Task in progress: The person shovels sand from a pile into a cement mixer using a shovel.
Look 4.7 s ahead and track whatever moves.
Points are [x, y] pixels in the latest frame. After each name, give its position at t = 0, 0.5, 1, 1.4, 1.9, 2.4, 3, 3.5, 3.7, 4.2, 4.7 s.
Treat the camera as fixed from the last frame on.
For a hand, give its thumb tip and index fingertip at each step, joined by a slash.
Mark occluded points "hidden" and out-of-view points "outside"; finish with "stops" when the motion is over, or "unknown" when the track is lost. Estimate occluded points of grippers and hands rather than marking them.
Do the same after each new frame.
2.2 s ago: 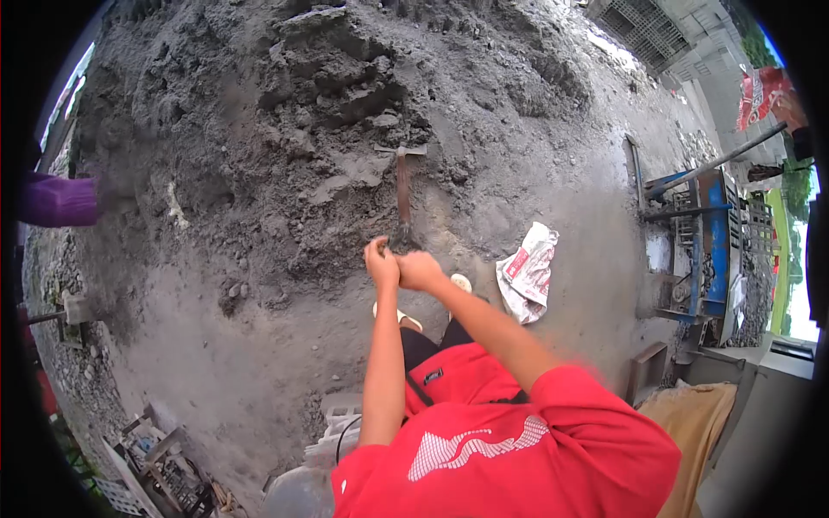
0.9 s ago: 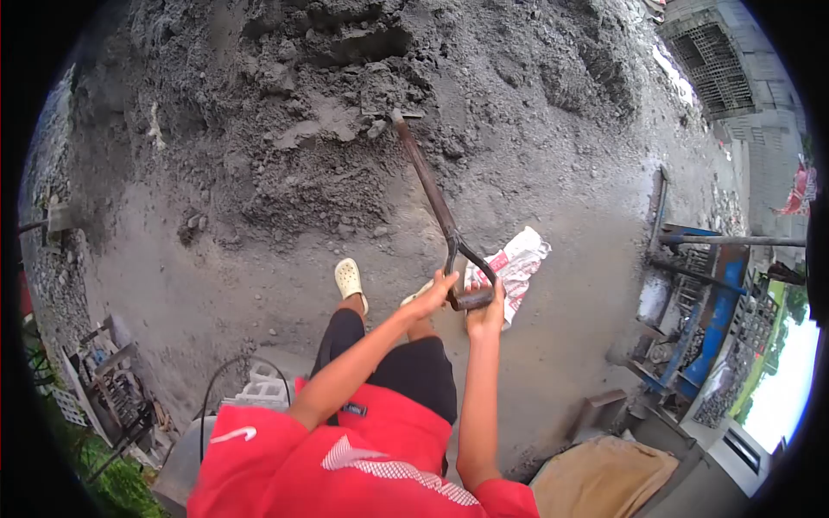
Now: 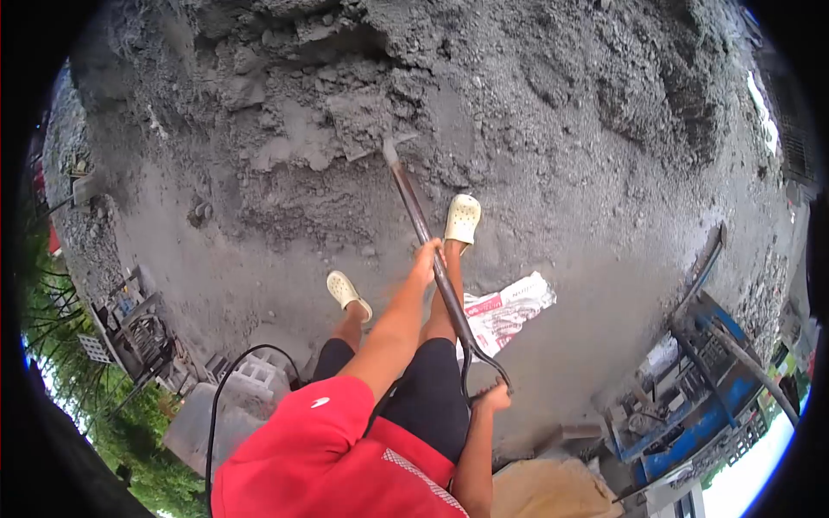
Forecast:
metal shovel with D-handle: [421, 229] [432, 253] [235, 313] [147, 482] [187, 515] [174, 411] [166, 423] [142, 416] [141, 412] [139, 346] [163, 343]
left hand: [441, 240]/[439, 248] [464, 279]/[465, 286] [258, 317]/[262, 322] [147, 471]/[150, 471] [189, 503]/[190, 502] [176, 398]/[181, 399] [200, 344]/[212, 351] [148, 418]/[143, 409] [154, 421]/[143, 417] [146, 336]/[140, 331] [175, 349]/[171, 342]
right hand: [500, 376]/[498, 382] [551, 411]/[550, 415] [414, 361]/[414, 364] [122, 447]/[124, 448] [149, 502]/[147, 500] [164, 434]/[144, 401] outside [158, 437]/[161, 441] [160, 436]/[165, 438] [143, 373]/[151, 376] [170, 371]/[179, 374]

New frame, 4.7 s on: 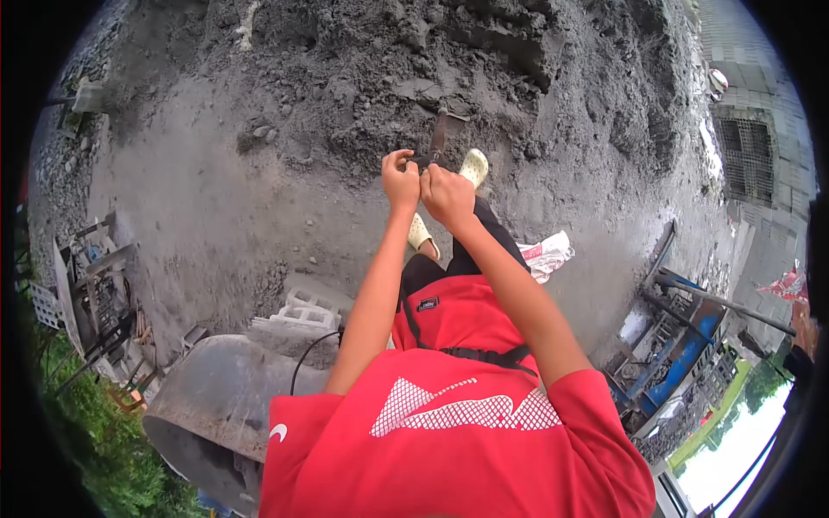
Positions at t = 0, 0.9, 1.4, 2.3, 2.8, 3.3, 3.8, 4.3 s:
metal shovel with D-handle: [438, 140] [457, 196] [487, 215] [506, 217] [482, 207] [442, 201] [286, 238] [374, 508]
left hand: [410, 165]/[411, 156] [435, 275]/[427, 265] [483, 280]/[477, 269] [506, 256]/[496, 263] [485, 204]/[484, 209] [457, 210]/[457, 214] [302, 216]/[308, 224] [297, 503]/[298, 498]
right hand: [427, 174]/[434, 182] [443, 288]/[446, 284] [488, 293]/[489, 292] [540, 302]/[538, 308] [523, 312]/[524, 314] [525, 315]/[525, 317] [513, 220]/[514, 221] [549, 441]/[559, 412]

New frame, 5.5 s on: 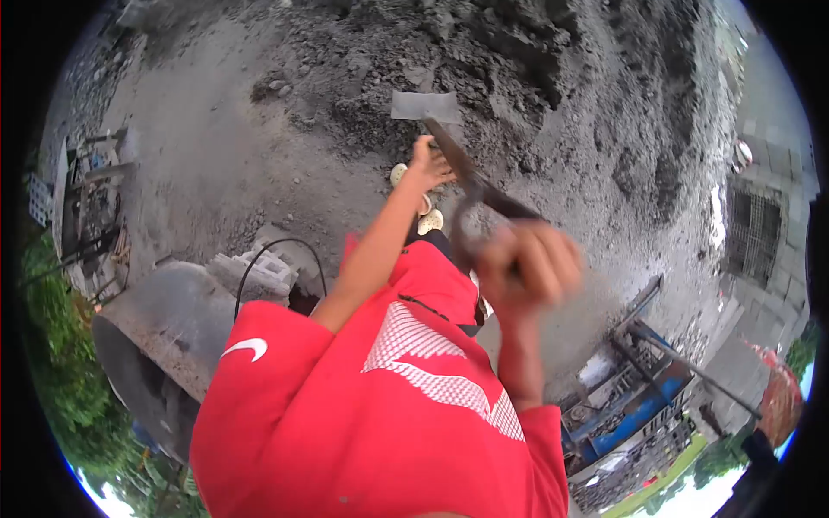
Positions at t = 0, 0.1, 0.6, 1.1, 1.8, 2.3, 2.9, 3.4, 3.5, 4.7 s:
metal shovel with D-handle: [453, 155] [428, 146] [340, 169] [336, 138] [381, 120] [405, 139] [420, 155] [436, 164] [438, 168] [477, 184]
left hand: [432, 135]/[445, 148] [399, 136]/[414, 144] [312, 186]/[316, 177] [287, 172]/[287, 166] [347, 159]/[347, 154] [359, 197]/[361, 190] [382, 230]/[380, 225] [419, 228]/[414, 223] [425, 233]/[420, 227] [491, 265]/[487, 274]
right hand: [502, 224]/[501, 235] [436, 173]/[442, 192] [325, 244]/[312, 221] [335, 202]/[335, 188] [369, 182]/[371, 175] [380, 218]/[382, 211] [395, 247]/[397, 237] [429, 255]/[427, 249] [435, 257]/[433, 253] [516, 279]/[522, 279]

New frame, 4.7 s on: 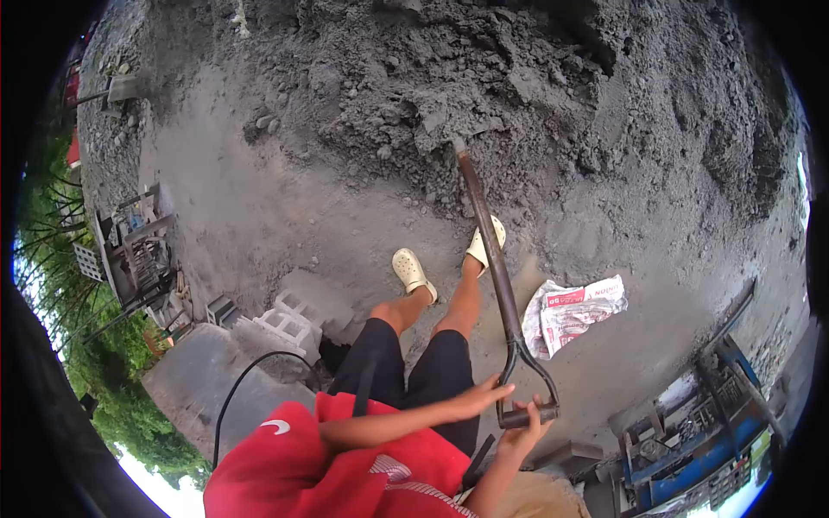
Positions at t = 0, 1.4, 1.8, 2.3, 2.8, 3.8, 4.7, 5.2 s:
metal shovel with D-handle: [490, 240] [120, 298] [150, 486] [173, 409] [147, 338] [229, 266] [302, 167] [323, 189]
left hand: [505, 378]/[505, 379] [131, 317]/[139, 324] [149, 472]/[154, 472] [156, 418]/[163, 420] [190, 259]/[194, 270] [247, 271]/[292, 260] [243, 225]/[240, 203] [270, 223]/[277, 216]
right hand: [533, 411]/[551, 398] [389, 303]/[391, 308] unknown

